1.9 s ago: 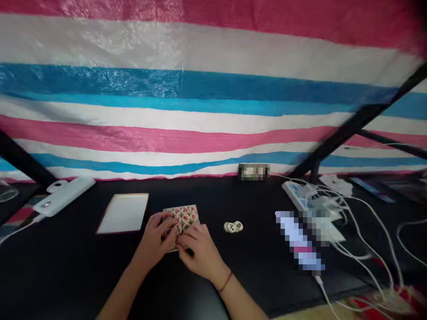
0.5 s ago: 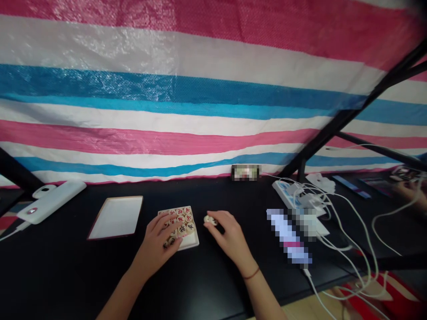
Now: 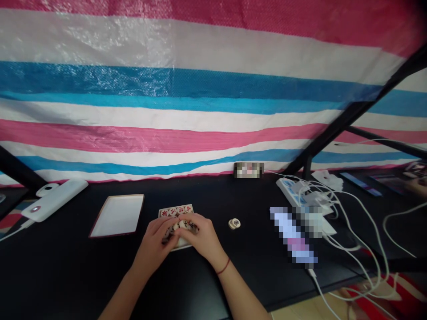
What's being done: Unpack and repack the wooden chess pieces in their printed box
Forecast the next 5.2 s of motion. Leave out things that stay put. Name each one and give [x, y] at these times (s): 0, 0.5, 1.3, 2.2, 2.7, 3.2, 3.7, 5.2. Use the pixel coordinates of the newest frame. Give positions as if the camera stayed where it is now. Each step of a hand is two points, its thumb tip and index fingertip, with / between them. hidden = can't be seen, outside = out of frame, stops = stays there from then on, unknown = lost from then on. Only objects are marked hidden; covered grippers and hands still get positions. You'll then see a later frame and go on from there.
round wooden piece, black character: [183, 224] [204, 209] [202, 211] [195, 228] [184, 239] hidden hidden hidden
round wooden piece, black character: [236, 222] [236, 222] [236, 222] [236, 222] [236, 222] [236, 223] [232, 224] [203, 235]
round wooden piece, black character: [232, 225] [232, 225] [232, 225] [232, 225] [232, 225] [233, 225] hidden [198, 233]
left hand: [175, 231]/[178, 220] [171, 228]/[173, 222] [188, 242]/[190, 241] [176, 232]/[181, 226] [175, 233]/[181, 221] [189, 241]/[194, 231] [188, 241]/[193, 236] [185, 245]/[191, 236]
right hand: [177, 228]/[178, 221] [201, 209]/[200, 207] [199, 211]/[197, 208] [197, 233]/[195, 226] [189, 244]/[185, 243] [230, 219]/[231, 211] [230, 225]/[226, 219] [197, 238]/[196, 228]

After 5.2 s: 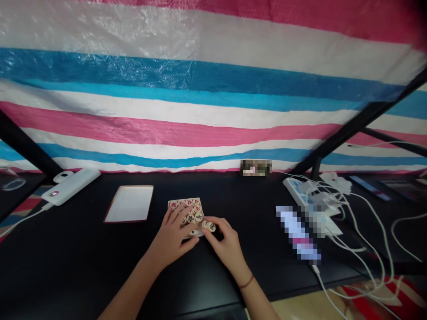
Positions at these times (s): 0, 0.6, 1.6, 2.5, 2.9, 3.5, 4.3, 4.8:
printed chess box lid: [129, 204] [129, 204] [129, 204] [129, 203] [180, 192] [182, 203] [185, 203] [186, 205]
round wooden piece, black character: [211, 227] [207, 231] [202, 226] [197, 215] hidden hidden hidden hidden
round wooden piece, black character: [206, 225] hidden [192, 226] [189, 216] hidden hidden hidden hidden
left hand: [194, 236]/[199, 227] [195, 240]/[202, 224] [186, 236]/[191, 212] [150, 207]/[148, 202] [159, 194]/[165, 190] [169, 197]/[166, 193] [169, 201]/[168, 193] [172, 209]/[172, 200]
right hand: [206, 229]/[205, 220] [201, 234]/[200, 225] [203, 232]/[199, 224] [202, 221]/[199, 212] [199, 204]/[207, 182] [192, 197]/[197, 182] [193, 196]/[197, 183] [193, 212]/[196, 192]

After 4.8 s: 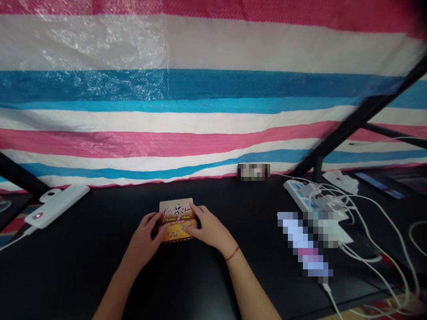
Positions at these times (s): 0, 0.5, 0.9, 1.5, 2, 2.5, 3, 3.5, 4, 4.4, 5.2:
printed chess box lid: [177, 220] [177, 220] [177, 220] [177, 220] [177, 220] [177, 220] [177, 220] [176, 219] [170, 216] [142, 215] [111, 225]
left hand: [163, 225]/[164, 214] [155, 215]/[155, 205] [152, 206]/[152, 213] [152, 210]/[153, 214] [152, 211]/[154, 214] [152, 211]/[154, 215] [153, 211]/[155, 215] [159, 212]/[160, 211] [160, 213]/[165, 208] [136, 223]/[135, 206] [131, 225]/[133, 210]
right hand: [185, 228]/[189, 204] [193, 208]/[193, 204] [198, 206]/[199, 212] [200, 203]/[200, 207] [199, 205]/[201, 213] [198, 207]/[201, 216] [198, 208]/[201, 217] [195, 208]/[193, 210] [189, 206]/[186, 202] [158, 213]/[153, 200] [196, 209]/[192, 210]

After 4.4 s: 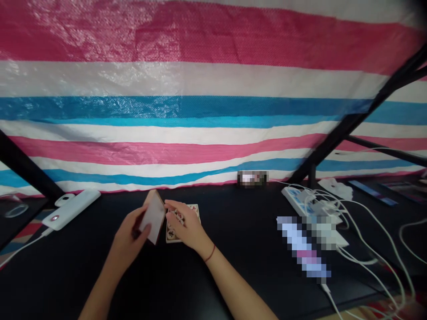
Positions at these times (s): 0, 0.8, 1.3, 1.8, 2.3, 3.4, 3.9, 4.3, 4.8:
printed chess box lid: [153, 216] [122, 227] [117, 220] [115, 220] [115, 220] [131, 232] [134, 237] stops
box tray of wooden chess pieces: [183, 223] [183, 223] [183, 223] [183, 223] [183, 223] [179, 228] [177, 230] stops
round wooden piece, black character: hidden [196, 232] [196, 232] [196, 232] [196, 232] [192, 237] [190, 239] stops
round wooden piece, black character: hidden [188, 233] [188, 233] [188, 233] [188, 233] [183, 238] [181, 241] stops
left hand: [148, 223]/[146, 209] [140, 228]/[142, 214] [138, 216]/[137, 211] [138, 214]/[136, 209] [138, 215]/[136, 209] [154, 226]/[154, 220] [158, 228]/[158, 223] [160, 215]/[159, 216] [164, 217]/[161, 220]
right hand: [169, 213]/[165, 202] [201, 213]/[197, 214] [200, 213]/[198, 214] [200, 214]/[196, 214] [200, 214]/[197, 213] [195, 218]/[191, 217] [192, 220]/[188, 219] stops

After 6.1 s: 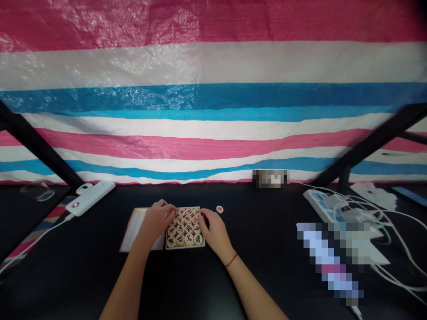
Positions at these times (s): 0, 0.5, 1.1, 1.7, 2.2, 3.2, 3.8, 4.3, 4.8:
round wooden piece, red character: hidden hidden hidden [200, 218] [220, 208] [217, 207] stops
left hand: [172, 211]/[175, 212] [175, 211]/[175, 213] [174, 214]/[174, 216] [196, 217]/[197, 215] [171, 207]/[174, 205] [174, 209]/[176, 208] [174, 209]/[176, 208] [179, 211]/[177, 212] [181, 212]/[180, 209]
right hand: [202, 217]/[197, 213] [203, 218]/[198, 212] [203, 218]/[198, 213] [198, 220]/[194, 210] [219, 211]/[218, 207] [217, 210]/[216, 208] [216, 210]/[216, 208] [200, 216]/[200, 212] [199, 216]/[198, 212]

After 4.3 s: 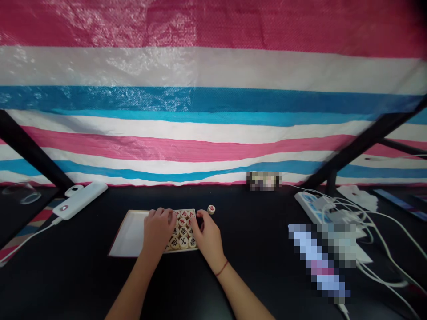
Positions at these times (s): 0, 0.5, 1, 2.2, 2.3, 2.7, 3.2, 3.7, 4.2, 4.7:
round wooden piece, red character: hidden hidden hidden [187, 211] [187, 212] [191, 213] [202, 216] [219, 208] stops
left hand: [174, 213]/[172, 214] [177, 214]/[175, 211] [177, 210]/[177, 206] [187, 215]/[187, 205] [187, 215]/[188, 206] [190, 218]/[191, 208] [195, 225]/[197, 213] [184, 216]/[187, 207] [183, 216]/[187, 208] [173, 214]/[178, 211]
right hand: [195, 218]/[195, 214] [194, 218]/[194, 213] [198, 216]/[197, 213] [220, 215]/[220, 211] [219, 215]/[219, 210] [218, 210]/[221, 200] [202, 218]/[201, 209] [220, 211]/[219, 202] [219, 213]/[217, 203] [216, 210]/[214, 204]

